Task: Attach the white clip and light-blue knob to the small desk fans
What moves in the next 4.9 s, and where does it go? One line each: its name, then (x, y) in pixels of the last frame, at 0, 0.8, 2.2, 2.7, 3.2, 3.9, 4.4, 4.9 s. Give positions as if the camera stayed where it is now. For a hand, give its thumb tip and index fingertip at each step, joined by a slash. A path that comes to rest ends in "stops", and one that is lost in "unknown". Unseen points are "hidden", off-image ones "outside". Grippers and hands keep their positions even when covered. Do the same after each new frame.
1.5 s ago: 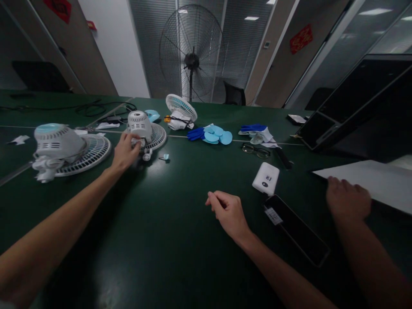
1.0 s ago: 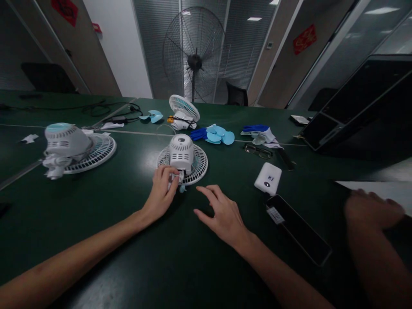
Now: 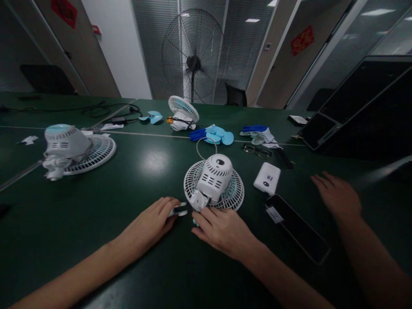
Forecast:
white plastic clip bracket: (178, 209) (193, 212) (196, 214) stops
light-blue screw knob: (195, 222) (211, 209) (201, 207) stops
left hand: (174, 219)/(181, 210) (199, 217)/(193, 209) (197, 214)/(203, 202) stops
right hand: (196, 229)/(194, 217) (210, 213)/(207, 203) (210, 212)/(198, 211) (210, 214)/(203, 211) (213, 213)/(204, 207) (208, 215)/(202, 207) stops

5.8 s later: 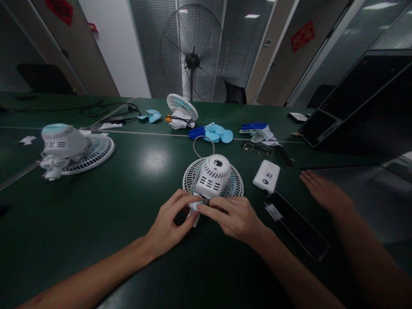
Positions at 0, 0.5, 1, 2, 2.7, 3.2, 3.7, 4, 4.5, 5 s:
left hand: (196, 212)/(203, 201) (196, 212)/(203, 201) (196, 212)/(202, 202) (198, 220)/(204, 203) stops
right hand: (212, 211)/(200, 207) (205, 209)/(200, 206) (212, 214)/(198, 208) (206, 210)/(198, 196) (206, 211)/(191, 205) (203, 212)/(197, 207) (210, 213)/(197, 211) (203, 214)/(197, 209) (208, 215)/(199, 209) (211, 214)/(199, 214)

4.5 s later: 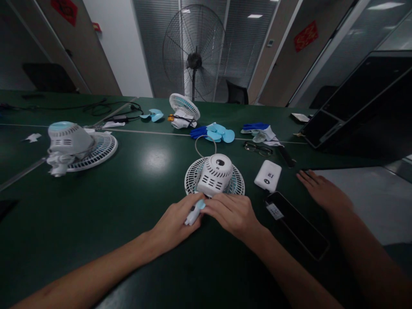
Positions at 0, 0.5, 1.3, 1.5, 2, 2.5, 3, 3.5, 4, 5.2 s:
right hand: (210, 212)/(201, 207) (214, 211)/(201, 211) (209, 212)/(201, 208) (208, 212)/(202, 207) (210, 217)/(203, 214) (207, 218)/(197, 216) (205, 207)/(204, 204) (208, 205)/(207, 207) (211, 212)/(209, 211) (212, 211)/(202, 210)

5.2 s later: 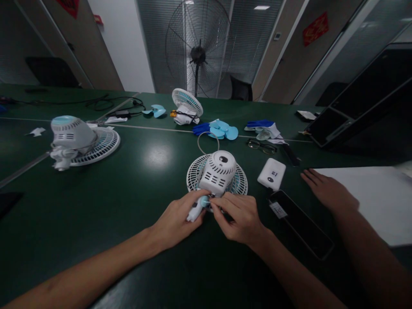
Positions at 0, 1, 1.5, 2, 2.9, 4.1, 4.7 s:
right hand: (215, 208)/(205, 207) (212, 212)/(202, 210) (215, 205)/(210, 203) (213, 205)/(207, 201) (211, 210)/(205, 207) (209, 208)/(202, 205) (206, 212)/(195, 210)

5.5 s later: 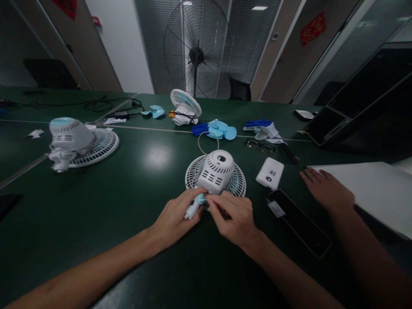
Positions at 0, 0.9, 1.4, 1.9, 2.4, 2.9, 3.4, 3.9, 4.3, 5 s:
white desk fan head: (216, 173) (216, 173) (216, 173) (216, 173) (216, 173) (216, 173) (216, 173) (176, 151) (144, 127) (141, 125)
white plastic clip bracket: (192, 209) (192, 209) (192, 209) (192, 209) (193, 207) (194, 209) (190, 206) (151, 167) (132, 138) (134, 138)
light-blue screw knob: (202, 199) (202, 198) (201, 198) (201, 198) (202, 196) (203, 197) (200, 196) (156, 159) (133, 132) (133, 131)
left hand: (200, 210)/(207, 192) (200, 209)/(207, 191) (201, 209)/(207, 192) (200, 209)/(207, 192) (202, 209)/(207, 190) (202, 211)/(208, 192) (200, 206)/(207, 191) (159, 165)/(157, 156) (140, 136)/(130, 131) unknown

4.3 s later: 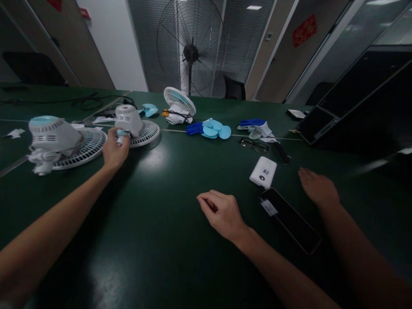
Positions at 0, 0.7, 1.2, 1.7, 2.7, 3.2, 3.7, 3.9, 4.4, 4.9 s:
white desk fan head with blue cap: (64, 143) (64, 143) (64, 142) (64, 143) (87, 170) (158, 172) (204, 169) stops
white plastic clip bracket: (42, 168) hidden hidden hidden (93, 205) (149, 211) (185, 204) (181, 203) (171, 202) (169, 195)
white screw knob: hidden hidden hidden hidden (115, 195) (171, 214) (199, 207) (196, 208) (209, 197) (200, 195)
right hand: (202, 200)/(197, 200) (200, 202)/(194, 203) (199, 203)/(194, 204) (199, 203)/(193, 204) (198, 205)/(192, 205) (190, 220)/(184, 209) (197, 211)/(197, 204) (199, 213)/(195, 207) (208, 201)/(203, 194) (201, 202)/(198, 192)

